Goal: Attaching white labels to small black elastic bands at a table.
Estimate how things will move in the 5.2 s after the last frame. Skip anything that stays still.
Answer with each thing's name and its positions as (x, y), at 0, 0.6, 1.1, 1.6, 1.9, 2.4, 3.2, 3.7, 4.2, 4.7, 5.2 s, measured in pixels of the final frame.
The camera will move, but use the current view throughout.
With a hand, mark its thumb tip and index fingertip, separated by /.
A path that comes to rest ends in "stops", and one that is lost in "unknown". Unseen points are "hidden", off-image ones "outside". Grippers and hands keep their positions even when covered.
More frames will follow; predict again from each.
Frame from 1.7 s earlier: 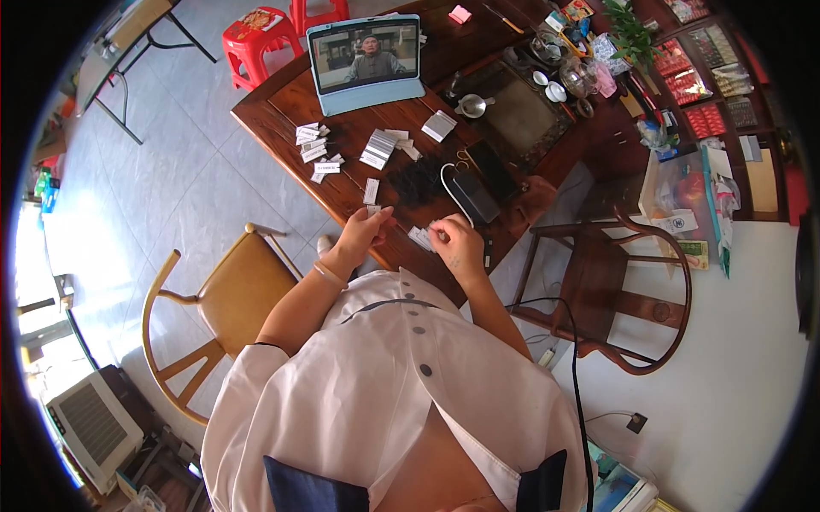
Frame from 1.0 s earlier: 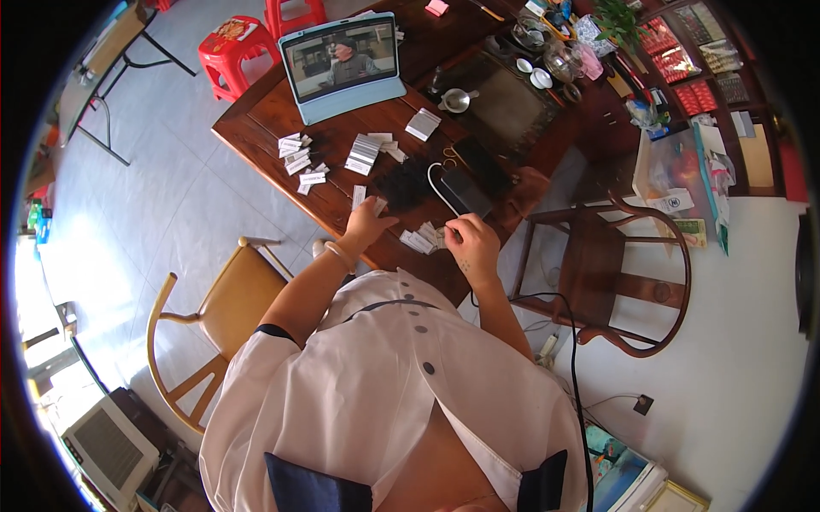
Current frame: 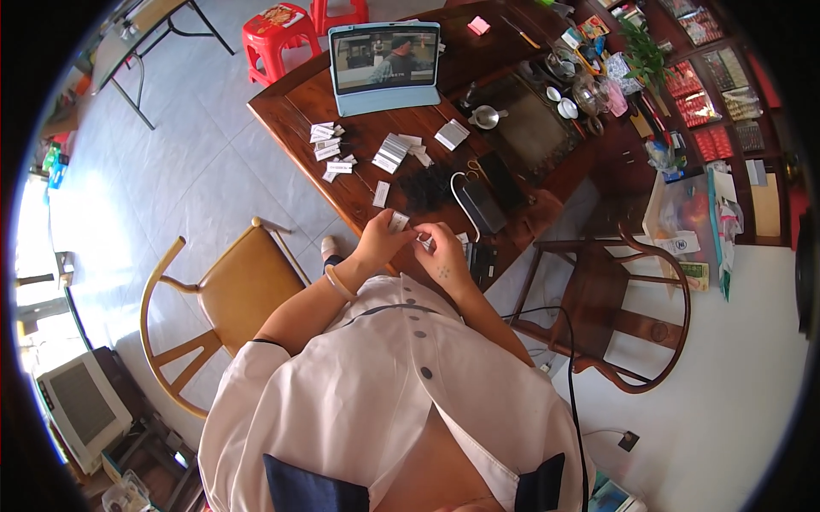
white label: (398, 221) (404, 219) (409, 219) (404, 217) (406, 221) (410, 228) (407, 222) (408, 227) (406, 229) (410, 238) (406, 233)
thin black elastic band: (416, 233) (417, 232) (413, 221) (405, 215) (406, 215) (417, 223) (420, 223) (421, 222) (427, 226) (418, 237) (423, 226)
left hand: (415, 232)/(404, 225) (407, 219)/(409, 223) (408, 225)/(409, 227) (393, 229)/(401, 209) (393, 232)/(402, 211) (405, 232)/(413, 228) (404, 229)/(413, 224) (411, 230)/(418, 223) (408, 227)/(413, 231) (413, 236)/(416, 244) (408, 233)/(413, 238)
right hand: (417, 243)/(420, 226) (428, 230)/(433, 230) (417, 224)/(424, 223) (408, 226)/(407, 226) (408, 228)/(404, 234) (431, 216)/(422, 219) (415, 240)/(408, 226) (419, 223)/(424, 216) (427, 230)/(428, 219) (424, 237)/(426, 225) (449, 219)/(442, 207)

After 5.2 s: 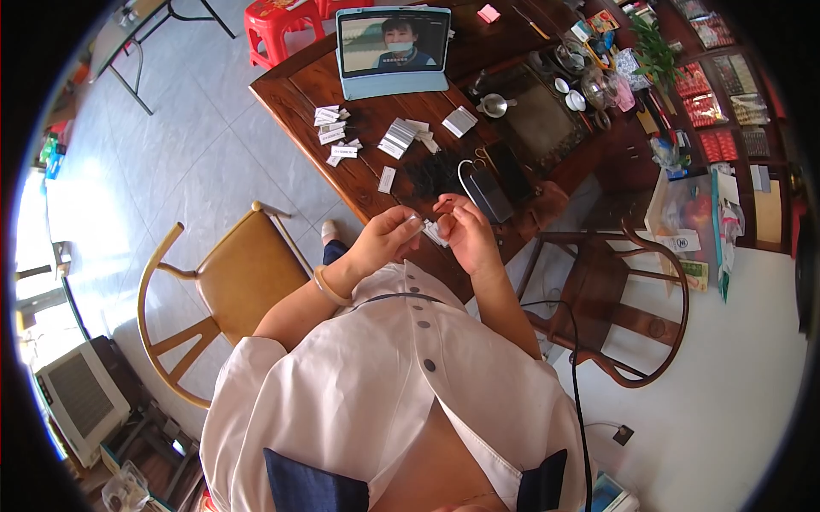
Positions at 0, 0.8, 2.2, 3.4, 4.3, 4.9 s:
left hand: (416, 221)/(421, 226) (421, 227)/(420, 232) (418, 233)/(421, 225) (423, 223)/(423, 222) (428, 222)/(437, 219) (431, 226)/(434, 225)
right hand: (458, 207)/(451, 195) (447, 208)/(441, 209) (445, 219)/(446, 213) (423, 241)/(434, 230) (453, 210)/(454, 206) (464, 202)/(462, 201)

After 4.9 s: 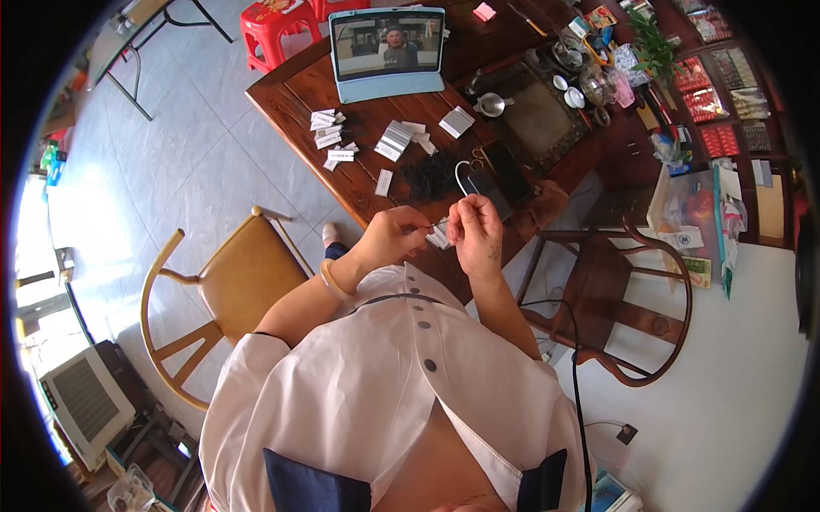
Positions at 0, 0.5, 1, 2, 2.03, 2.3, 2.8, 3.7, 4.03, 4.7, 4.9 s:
white label: hidden hidden hidden (383, 185) (383, 185) (384, 184) (401, 196) (381, 225) (378, 223) (387, 217) (400, 221)
white label: hidden hidden hidden hidden hidden hidden hidden (442, 227) (430, 232) (423, 226) (409, 220)
left hand: (428, 229)/(430, 228) (417, 218)/(424, 220) (418, 229)/(419, 235) (379, 198)/(384, 166) (379, 202)/(385, 168) (379, 201)/(384, 170) (398, 211)/(403, 178) (384, 215)/(392, 217) (382, 213)/(389, 215) (389, 207)/(398, 209) (402, 211)/(412, 214)
right hand: (460, 204)/(458, 203) (450, 205)/(432, 205) (426, 224)/(424, 225) (414, 240)/(415, 233) (415, 240)/(415, 233) (419, 238)/(419, 232) (409, 216)/(404, 215) (445, 227)/(449, 220) (434, 241)/(443, 230) (426, 221)/(429, 225) (409, 222)/(417, 217)

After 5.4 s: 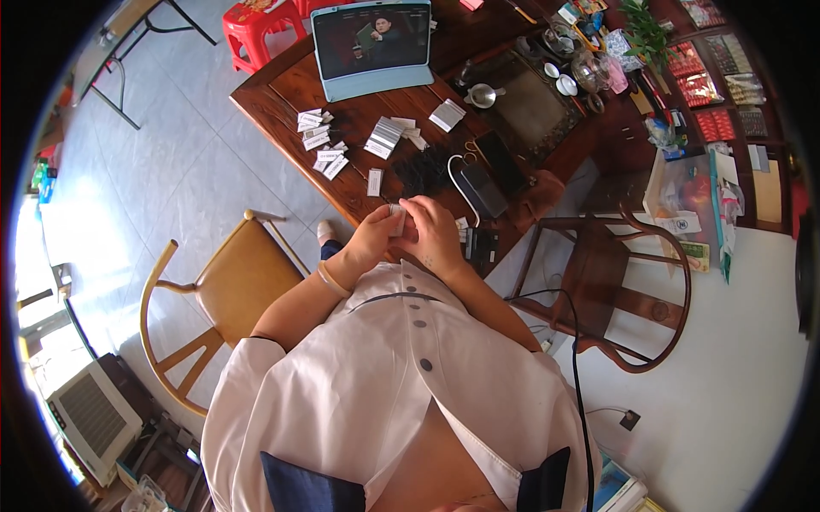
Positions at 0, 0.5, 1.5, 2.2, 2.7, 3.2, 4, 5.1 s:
white label: (396, 220) (387, 221) (363, 210) (371, 200) (379, 204) (381, 202) (400, 207) (403, 207)
white label: (397, 220) (387, 221) (363, 210) (371, 200) (379, 204) (381, 202) (400, 207) (403, 207)
thin black elastic band: hidden hidden (415, 225) (407, 220) (404, 217) (409, 222) (405, 207) (405, 204)
left hand: (399, 212)/(408, 213) (386, 213)/(394, 215) (380, 212)/(378, 210) (394, 209)/(384, 198) (398, 217)/(388, 208) (398, 209)/(395, 205) (399, 214)/(400, 202) (394, 215)/(403, 203)
right hand: (400, 237)/(405, 203) (405, 233)/(413, 196) (423, 221)/(426, 220) (420, 226)/(425, 221) (408, 227)/(410, 210) (418, 217)/(424, 216) (408, 209)/(415, 208) (417, 203)/(415, 200)

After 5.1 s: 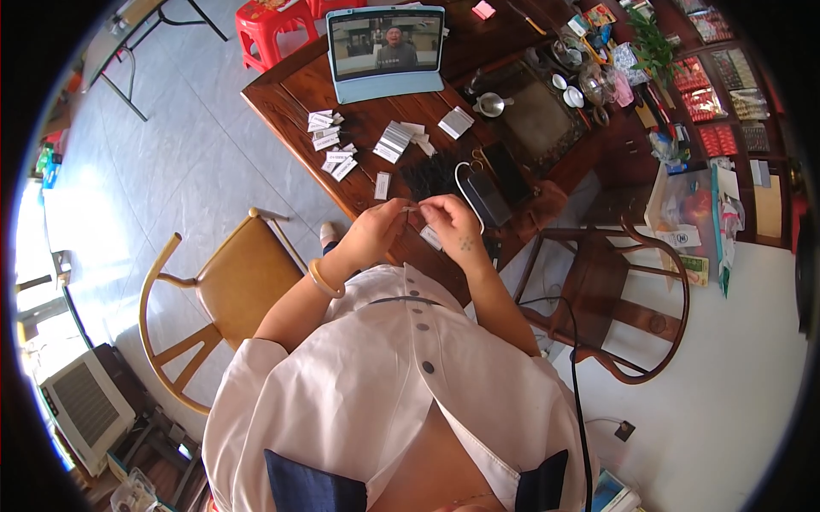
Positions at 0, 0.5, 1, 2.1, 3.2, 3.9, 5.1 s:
white label: (410, 210) (414, 218) hidden (414, 223) (415, 228) (412, 236) (412, 254)
white label: (410, 210) (414, 218) hidden (414, 223) (415, 228) (412, 236) (412, 254)
thin black elastic band: (413, 207) (418, 209) hidden (428, 219) (438, 209) (441, 215) (424, 238)
left hand: (401, 218)/(410, 206) (412, 224)/(422, 227) (412, 230)/(417, 222) (415, 222)/(418, 230) (421, 236)/(418, 236) (419, 243)/(421, 225) (418, 236)/(420, 239)
right hand: (424, 207)/(422, 204) (425, 206)/(423, 199) (416, 227)/(409, 217) (431, 223)/(430, 207) (453, 200)/(439, 199) (425, 229)/(428, 225) (430, 241)/(435, 232)

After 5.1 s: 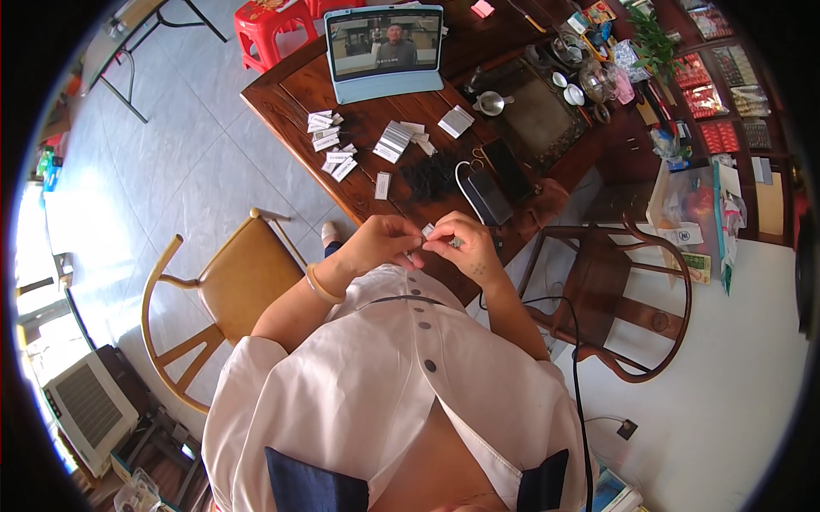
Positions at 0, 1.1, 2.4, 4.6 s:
white label: (413, 255) (417, 234) hidden (343, 175)
white label: (413, 255) (417, 234) hidden (343, 175)
thin black elastic band: (424, 238) (421, 220) (433, 228) hidden
left hand: (418, 237)/(420, 240) (411, 216)/(420, 217) (420, 229)/(422, 226) (380, 204)/(382, 172)
right hand: (430, 242)/(435, 233) (427, 222)/(428, 216) (452, 204)/(449, 204) (418, 236)/(418, 232)

